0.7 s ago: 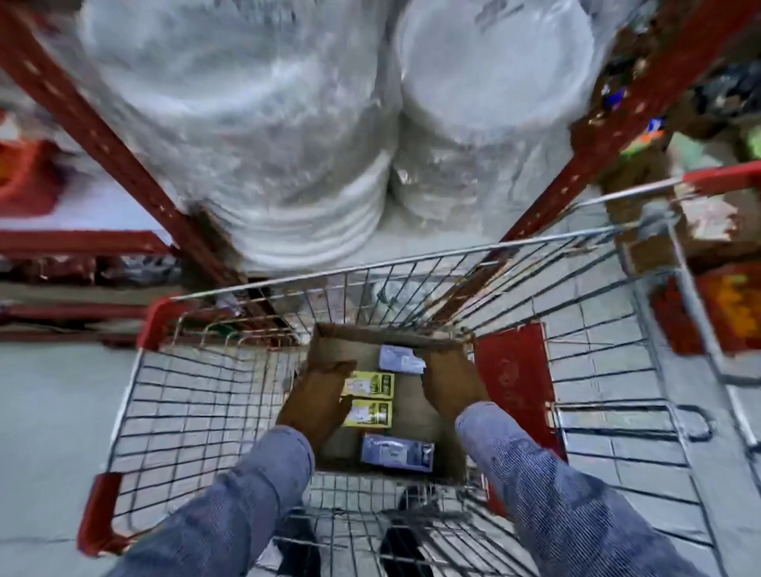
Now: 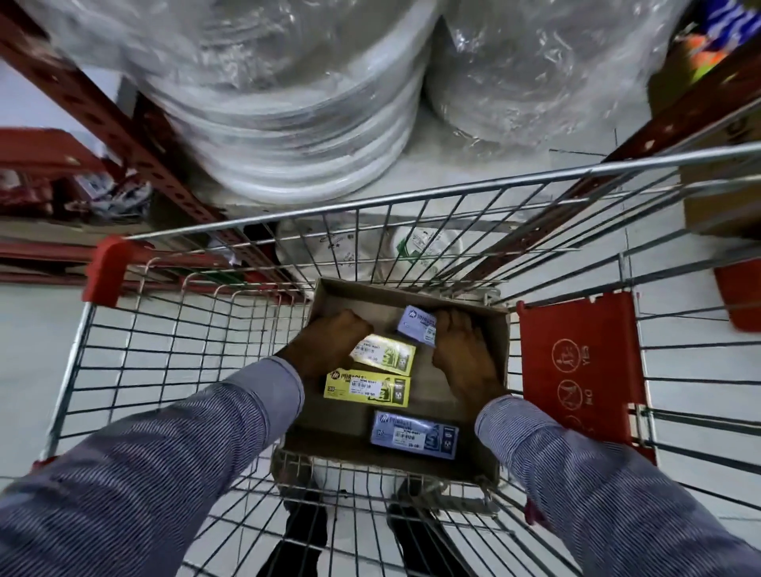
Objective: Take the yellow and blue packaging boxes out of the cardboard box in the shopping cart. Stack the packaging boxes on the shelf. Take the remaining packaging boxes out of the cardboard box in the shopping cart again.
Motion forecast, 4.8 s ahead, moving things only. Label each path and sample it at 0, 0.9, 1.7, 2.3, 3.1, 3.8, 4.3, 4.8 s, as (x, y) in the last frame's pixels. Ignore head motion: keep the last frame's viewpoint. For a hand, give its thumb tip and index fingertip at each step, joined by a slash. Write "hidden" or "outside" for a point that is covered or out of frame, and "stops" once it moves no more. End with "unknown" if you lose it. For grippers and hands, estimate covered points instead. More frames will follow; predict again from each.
yellow packaging box: (367, 388) (367, 388) (367, 388) (367, 388) (367, 388) (367, 388) (380, 390) (367, 350)
blue packaging box: (414, 435) (414, 435) (414, 435) (414, 435) (414, 435) (414, 435) (401, 433) (423, 407)

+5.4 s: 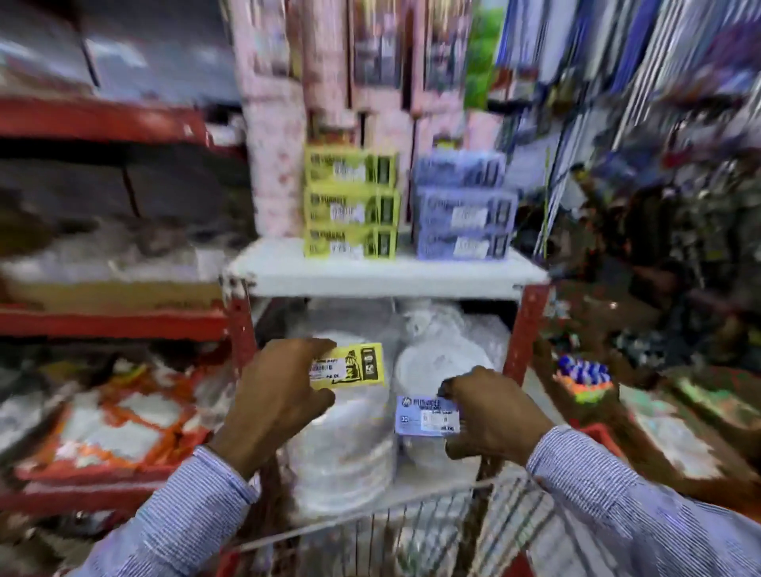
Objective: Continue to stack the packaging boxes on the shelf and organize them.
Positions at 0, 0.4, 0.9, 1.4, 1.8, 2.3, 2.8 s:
yellow packaging box: (340, 366) (342, 190) (352, 158) (352, 161) (343, 162) stops
blue packaging box: (435, 416) (476, 210) (472, 158) stops
left hand: (332, 397)/(334, 343) (331, 229)/(331, 170) (347, 181)/(356, 138) (339, 184)/(349, 133) (323, 178)/(336, 132) (322, 192)/(328, 135) (422, 185)/(435, 126)
right hand: (447, 450)/(446, 406) (485, 259)/(495, 223) (481, 183)/(482, 163) (388, 197)/(380, 135) (368, 200)/(347, 139) (353, 200)/(351, 135) (471, 181)/(485, 124)

